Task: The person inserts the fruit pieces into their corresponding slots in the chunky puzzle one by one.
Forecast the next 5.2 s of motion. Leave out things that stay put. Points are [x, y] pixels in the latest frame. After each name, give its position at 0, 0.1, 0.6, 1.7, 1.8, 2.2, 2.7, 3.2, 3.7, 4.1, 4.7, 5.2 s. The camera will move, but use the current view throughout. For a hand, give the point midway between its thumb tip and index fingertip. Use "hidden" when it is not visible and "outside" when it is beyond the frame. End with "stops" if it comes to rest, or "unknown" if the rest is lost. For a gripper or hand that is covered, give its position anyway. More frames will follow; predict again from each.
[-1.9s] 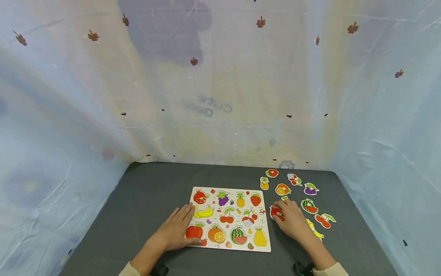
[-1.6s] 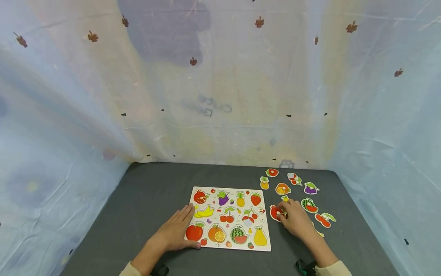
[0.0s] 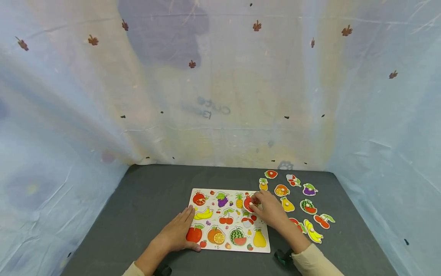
red pomegranate puzzle piece: [249, 204] [246, 204] [235, 203] [218, 200] [216, 200] [212, 199] [207, 198] [202, 198] stops
right hand: [249, 207] [245, 206] [234, 206] [216, 202] [215, 202] [210, 200] [205, 199] [200, 199] [196, 200] [196, 200] [196, 200] [200, 199]

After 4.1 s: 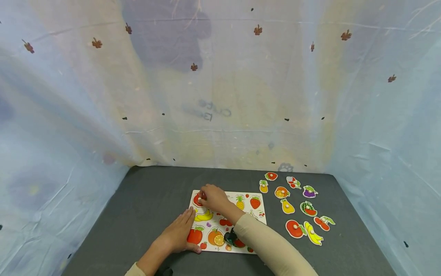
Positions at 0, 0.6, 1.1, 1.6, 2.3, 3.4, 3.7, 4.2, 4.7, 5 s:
right hand: [197, 201] [196, 202] [201, 201] [215, 194] [230, 197] [275, 196] [285, 194] [301, 191] [311, 191] [311, 193]

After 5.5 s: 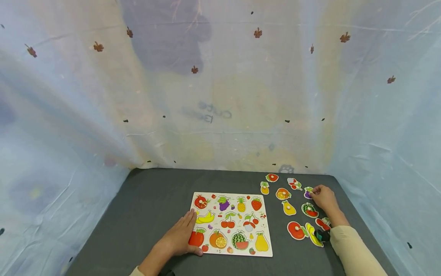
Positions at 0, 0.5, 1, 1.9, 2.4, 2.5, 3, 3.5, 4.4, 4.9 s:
purple grape puzzle piece: [310, 193] [310, 193] [308, 190] [274, 189] [261, 192] [258, 194] [247, 196] [236, 199] [225, 203] [224, 204]
right hand: [311, 194] [311, 194] [309, 193] [274, 191] [260, 195] [258, 196] [246, 198] [234, 199] [223, 204] [221, 204]

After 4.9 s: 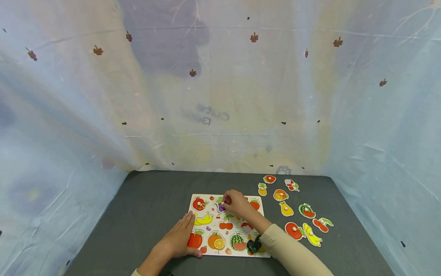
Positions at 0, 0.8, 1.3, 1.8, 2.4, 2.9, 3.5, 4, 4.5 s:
right hand: [219, 206] [219, 206] [219, 206] [221, 207] [232, 202] [243, 196] [256, 190] [259, 189] [260, 190]

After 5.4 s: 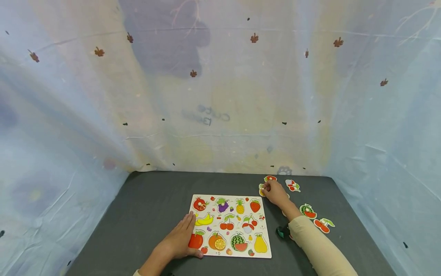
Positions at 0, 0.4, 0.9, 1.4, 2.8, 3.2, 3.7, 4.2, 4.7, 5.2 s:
yellow pineapple puzzle piece: [263, 190] [262, 190] [257, 190] [253, 194] [241, 205] stops
right hand: [261, 191] [260, 190] [255, 190] [250, 195] [238, 206] [237, 207] [237, 208] [237, 208] [239, 209] [242, 208]

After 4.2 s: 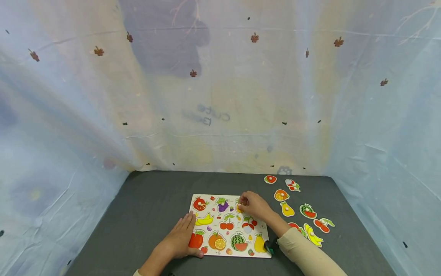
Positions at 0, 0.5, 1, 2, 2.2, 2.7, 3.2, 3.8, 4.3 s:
right hand: [236, 208] [238, 208] [242, 208] [257, 190] [260, 187] [265, 182] [268, 181] stops

